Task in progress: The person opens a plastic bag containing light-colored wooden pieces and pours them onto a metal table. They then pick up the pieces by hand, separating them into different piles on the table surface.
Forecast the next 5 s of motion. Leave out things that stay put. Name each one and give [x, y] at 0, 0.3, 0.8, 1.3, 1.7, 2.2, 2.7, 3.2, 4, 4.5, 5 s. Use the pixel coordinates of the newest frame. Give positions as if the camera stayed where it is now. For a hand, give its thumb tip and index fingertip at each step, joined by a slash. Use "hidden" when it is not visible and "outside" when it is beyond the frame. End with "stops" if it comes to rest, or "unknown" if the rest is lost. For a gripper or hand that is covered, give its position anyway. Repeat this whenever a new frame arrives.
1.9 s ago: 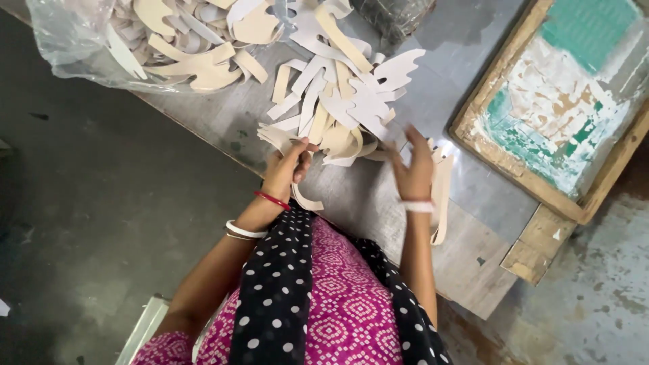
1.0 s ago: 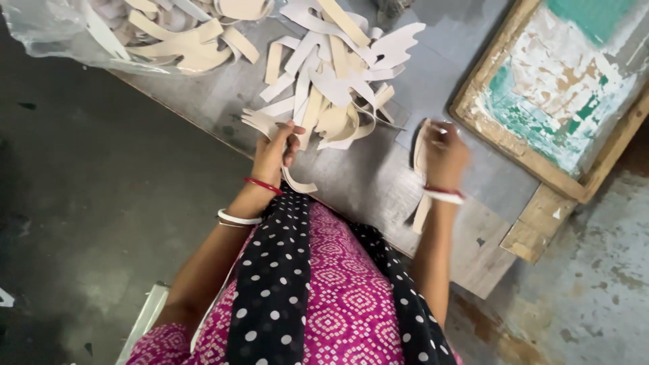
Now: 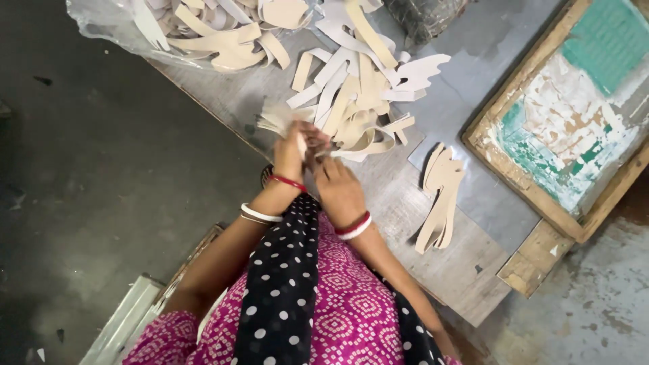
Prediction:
bunch of beige cut-out pieces: [289, 127] [243, 115] [265, 130] [292, 135] [302, 121] [255, 120] [275, 110] [300, 125] [328, 114] [270, 125] [248, 123]
beige cut-out piece: hidden [397, 128] [443, 79] [388, 126] [301, 104] hidden hidden hidden hidden hidden hidden
wing-shaped white and beige piece: [420, 73] [420, 73] [420, 73] [420, 73] [420, 73] [420, 73] [420, 73] [420, 73] [420, 73] [420, 76] [430, 96]
left hand: [300, 120]/[316, 130] [251, 108]/[265, 121] [282, 129]/[298, 137] [310, 136]/[323, 145] [322, 132]/[331, 148] [270, 121]/[273, 136] [260, 115]/[282, 141] [300, 132]/[303, 166] [318, 131]/[315, 167] [285, 134]/[308, 153] [260, 131]/[283, 146]
right hand: [321, 177]/[313, 154] [409, 95]/[413, 114] [483, 82]/[504, 72] [380, 169]/[387, 157] [336, 177]/[320, 159] [307, 193]/[288, 169] [304, 171]/[301, 160] [313, 128]/[321, 116] [338, 132]/[330, 123] [391, 100]/[389, 97] [444, 82]/[450, 88]

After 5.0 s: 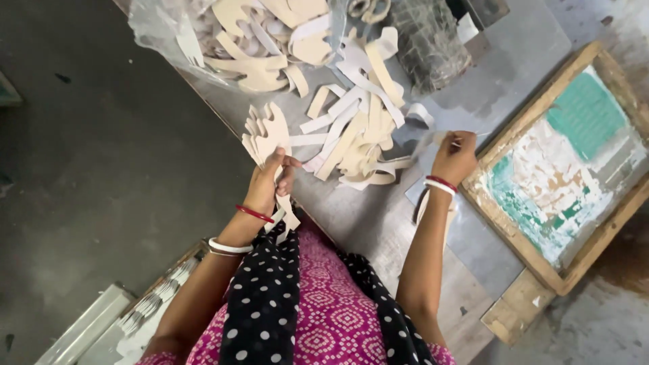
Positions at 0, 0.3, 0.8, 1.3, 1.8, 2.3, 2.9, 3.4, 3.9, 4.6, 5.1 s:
bunch of beige cut-out pieces: [269, 142] [291, 139] [281, 133] [320, 159] [309, 142] [273, 139] [221, 159] [264, 145] [226, 144] [262, 162] [319, 156]
wing-shaped white and beige piece: [434, 142] [435, 162] [360, 214] [323, 153] hidden hidden hidden hidden hidden hidden hidden
beige cut-out piece: hidden hidden [375, 69] [375, 69] [375, 69] [375, 69] [373, 58] [249, 144] [212, 133] hidden hidden
beige cut-out piece: hidden hidden [351, 68] [351, 68] [351, 68] [351, 68] [351, 68] [351, 68] [351, 68] [400, 41] [335, 155]
left hand: [279, 151]/[297, 168] [303, 153]/[315, 175] [266, 144]/[299, 168] [330, 183]/[335, 183] [322, 161]/[331, 168] [284, 141]/[304, 153] [230, 151]/[239, 174] [268, 148]/[307, 150] [234, 134]/[248, 157] [264, 150]/[296, 159] [333, 167]/[343, 169]
right hand: [448, 132]/[452, 138] [430, 178]/[454, 161] [377, 212]/[379, 198] [342, 157]/[346, 154] [341, 159]/[348, 158] [308, 189]/[303, 184] [372, 69]/[392, 60] [308, 163]/[305, 160] [325, 175]/[327, 172] [409, 87]/[414, 82] [356, 203]/[363, 193]

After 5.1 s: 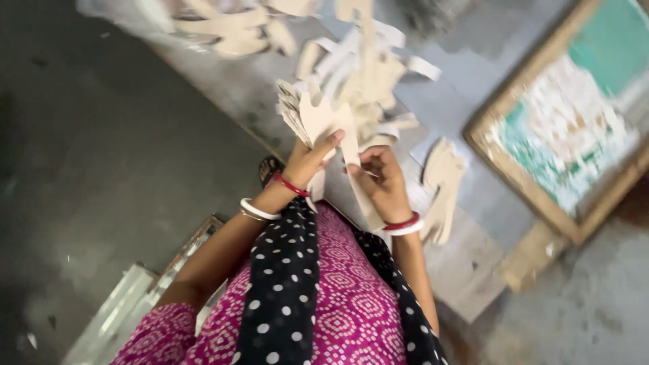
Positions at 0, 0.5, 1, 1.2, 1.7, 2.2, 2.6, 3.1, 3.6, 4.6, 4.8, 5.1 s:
bunch of beige cut-out pieces: [312, 122] [321, 94] [243, 141] [239, 132] [260, 122] [252, 127] [245, 123] [242, 120] [245, 114] [260, 116] [266, 117] [307, 109]
beige cut-out piece: [357, 15] [357, 15] [360, 2] [392, 24] [444, 171] stops
beige cut-out piece: hidden hidden hidden hidden hidden [384, 149] [415, 137] [440, 54] [362, 87] [360, 86] [366, 86] [366, 86]
left hand: [328, 133]/[340, 133] [338, 107]/[345, 134] [251, 128]/[285, 135] [255, 127]/[283, 133] [283, 119]/[302, 131] [276, 126]/[294, 136] [269, 120]/[287, 130] [267, 117]/[286, 126] [270, 111]/[288, 120] [285, 116]/[303, 124] [290, 117]/[309, 127] [323, 104]/[347, 120]
right hand: [357, 170]/[363, 158] [449, 208]/[471, 202] [375, 51]/[389, 29] [420, 62]/[431, 47] [449, 213]/[459, 207] [399, 160]/[400, 150] [460, 129]/[457, 118] [505, 86]/[494, 62] [368, 175]/[358, 157] [358, 137]/[358, 131] [379, 122]/[380, 115] [336, 143]/[332, 126]

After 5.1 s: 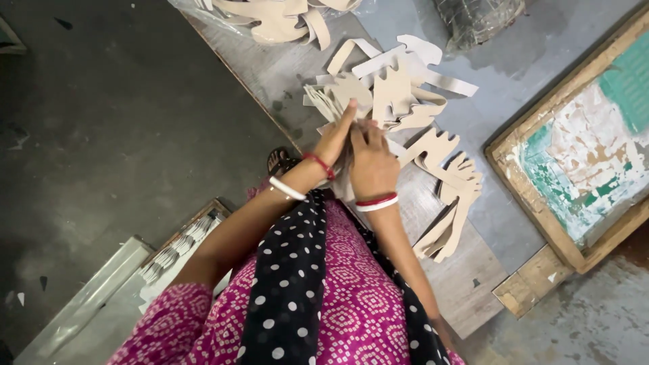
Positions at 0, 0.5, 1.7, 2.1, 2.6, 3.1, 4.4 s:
bunch of beige cut-out pieces: [333, 106] [339, 95] [285, 84] [266, 86] [352, 108] [346, 128] [272, 104]
beige cut-out piece: [434, 150] [434, 150] [433, 150] [440, 155] [380, 100] [365, 135] hidden
left hand: [349, 104]/[370, 123] [349, 96]/[349, 114] [298, 71]/[302, 89] [282, 83]/[290, 99] [369, 104]/[369, 122] [352, 133]/[333, 158] [292, 100]/[300, 114]
right hand: [359, 144]/[358, 127] [359, 137]/[368, 122] [396, 162]/[416, 159] [451, 160]/[463, 149] [361, 157]/[360, 146] [363, 143]/[372, 107] [383, 135]/[382, 126]

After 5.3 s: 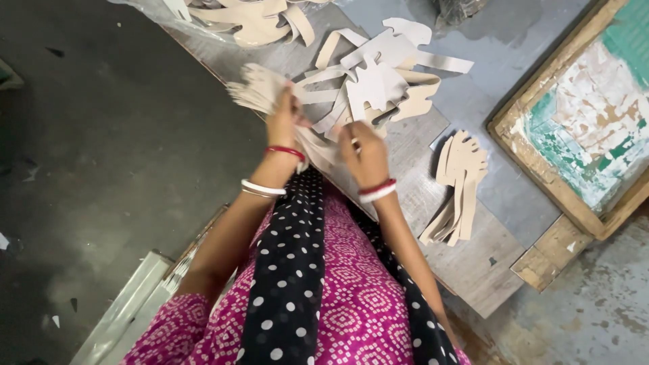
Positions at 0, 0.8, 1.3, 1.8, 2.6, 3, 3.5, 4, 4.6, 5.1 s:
bunch of beige cut-out pieces: [266, 93] [261, 95] [237, 99] [247, 98] [280, 65] [336, 47] [363, 68] [373, 80] [312, 72] [317, 85]
beige cut-out piece: [373, 86] [454, 158] [463, 164] [463, 164] [463, 164] [463, 164] [463, 164] [463, 164] [463, 164] hidden
beige cut-out piece: [416, 99] [416, 99] [502, 85] [385, 89] [374, 90] [370, 92] hidden hidden hidden hidden
beige cut-out piece: hidden hidden hidden hidden hidden hidden [366, 131] [374, 139] [525, 201] [472, 153]
white and beige cut-out piece: hidden hidden hidden hidden hidden hidden hidden hidden [359, 90] [364, 104]
left hand: [289, 85]/[298, 104] [285, 91]/[287, 109] [254, 90]/[262, 106] [268, 93]/[275, 109] [314, 78]/[320, 92] [349, 71]/[341, 85] [374, 103]/[364, 95] [374, 114]/[367, 111] [338, 106]/[335, 104] [347, 111]/[346, 111]
right hand: [339, 133]/[341, 130] [456, 156]/[467, 136] [520, 97]/[523, 101] [397, 98]/[407, 99] [390, 112]/[393, 113] [363, 104]/[381, 93] [388, 112]/[386, 110] [393, 124]/[393, 122] [508, 200]/[519, 201] [375, 139]/[379, 126]

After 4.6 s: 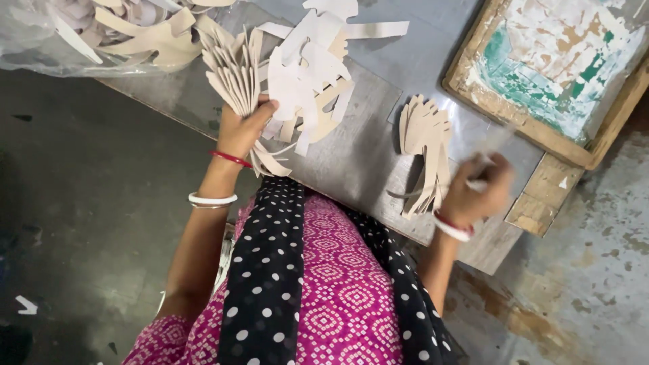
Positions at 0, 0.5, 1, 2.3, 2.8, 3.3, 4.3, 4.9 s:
bunch of beige cut-out pieces: [237, 79] [244, 91] [207, 107] [238, 107] [235, 113] [181, 115] [264, 85] [438, 67]
beige cut-out piece: [487, 152] [424, 116] [424, 116] [424, 116] [424, 116] [424, 116] [424, 116] hidden
white and beige cut-out piece: [292, 83] [301, 96] [234, 118] hidden hidden hidden hidden hidden
beige cut-out piece: hidden hidden hidden [342, 97] [342, 97] [205, 120] hidden hidden
beige cut-out piece: hidden hidden [305, 118] [305, 118] [305, 118] [305, 118] [364, 95] [453, 102]
left hand: [274, 105]/[273, 104] [282, 109]/[284, 109] [217, 106]/[249, 123] [262, 111]/[279, 120] [261, 117]/[284, 121] [196, 104]/[213, 115] [309, 114]/[308, 118] [438, 100]/[425, 109]
right hand: [473, 155]/[483, 153] [318, 130]/[321, 115] [267, 162]/[249, 132] [334, 117]/[347, 117] [338, 113]/[342, 100] [285, 182]/[270, 168] [388, 128]/[379, 129] [450, 129]/[445, 129]

